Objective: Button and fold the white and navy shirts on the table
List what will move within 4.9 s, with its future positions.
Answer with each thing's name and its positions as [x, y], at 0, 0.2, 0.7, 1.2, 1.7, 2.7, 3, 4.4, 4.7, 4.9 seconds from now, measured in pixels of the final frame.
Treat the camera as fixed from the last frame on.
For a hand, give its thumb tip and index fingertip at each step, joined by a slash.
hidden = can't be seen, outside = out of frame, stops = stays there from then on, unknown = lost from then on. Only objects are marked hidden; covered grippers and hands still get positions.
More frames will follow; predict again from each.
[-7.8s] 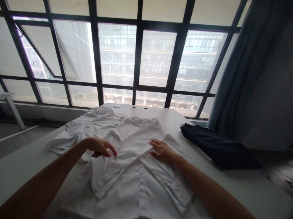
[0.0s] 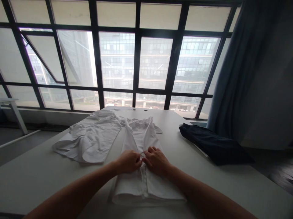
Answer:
white button-up shirt: [144, 159] [144, 160] [145, 159] [145, 159] [145, 160] [142, 155] [144, 151] [142, 153] stops
left hand: [141, 161]/[137, 164] [140, 156]/[136, 160] [146, 164]/[144, 166] [142, 168]/[146, 152] [138, 156]/[142, 150] [128, 131]/[132, 128] [129, 128]/[130, 130] [130, 126]/[131, 126] [132, 127]/[132, 124] [130, 127]/[129, 124]
right hand: [143, 159]/[144, 155] [143, 161]/[143, 155] [146, 155]/[145, 157] [146, 182]/[139, 153] [140, 188]/[134, 160] [134, 181]/[132, 166] [134, 181]/[132, 167] [143, 155]/[140, 155] [135, 162]/[135, 156] [133, 171]/[131, 160]

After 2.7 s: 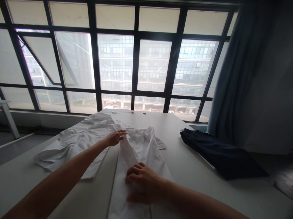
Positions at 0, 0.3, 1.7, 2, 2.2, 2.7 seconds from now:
left hand: [124, 137]/[128, 134] [126, 135]/[126, 136] [126, 131]/[128, 132] [129, 132]/[129, 129] [127, 132]/[126, 129] [127, 127]/[125, 129]
right hand: [128, 205]/[126, 184] [128, 206]/[127, 185] [140, 168]/[136, 168] [130, 178]/[130, 169] [127, 191]/[126, 176] [127, 194]/[125, 174]

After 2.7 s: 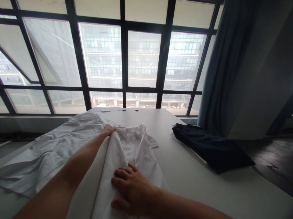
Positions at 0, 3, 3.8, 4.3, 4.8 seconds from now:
white button-up shirt: [129, 164] [144, 159] [136, 164] [137, 162] [132, 177]
right hand: [111, 209]/[110, 184] [116, 189]/[117, 171] [115, 196]/[118, 174] [115, 193]/[116, 172] [117, 183]/[115, 170]

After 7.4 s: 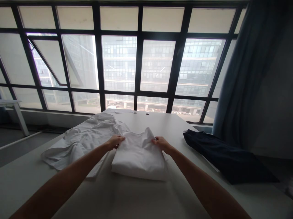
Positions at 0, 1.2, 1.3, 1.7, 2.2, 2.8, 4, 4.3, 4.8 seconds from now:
white button-up shirt: [140, 154] [141, 154] [140, 154] [139, 157] [138, 160] [138, 157] [139, 162] stops
left hand: [128, 137]/[124, 141] [122, 162]/[123, 157] [121, 163]/[122, 159] [122, 173]/[122, 167] [117, 176]/[117, 175] [136, 174]/[138, 160] [137, 144]/[135, 138] [134, 158]/[135, 149] [135, 179]/[144, 165]
right hand: [150, 141]/[152, 143] [165, 160]/[162, 151] [166, 162]/[162, 150] [163, 168]/[160, 152] [166, 174]/[160, 164] [137, 175]/[137, 161] [147, 145]/[151, 140] [144, 150]/[146, 143] [125, 149]/[123, 142]

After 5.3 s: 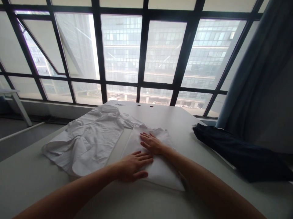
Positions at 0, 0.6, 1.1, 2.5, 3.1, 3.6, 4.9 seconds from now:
white button-up shirt: [151, 157] [151, 156] [153, 157] [250, 156] stops
white long-sleeved shirt: [87, 139] [87, 139] [87, 139] [87, 139] [87, 137] [118, 150] [151, 168]
left hand: [148, 176]/[156, 161] [140, 153]/[138, 143] [134, 149]/[133, 142] [139, 155]/[140, 150] [115, 149]/[110, 149] [147, 155]/[145, 161] [120, 166]/[113, 167]
right hand: [142, 141]/[140, 134] [156, 163]/[157, 149] [163, 138]/[166, 140] [210, 118]/[217, 118] [174, 147]/[170, 141] [226, 100]/[220, 106] [171, 145]/[170, 141]

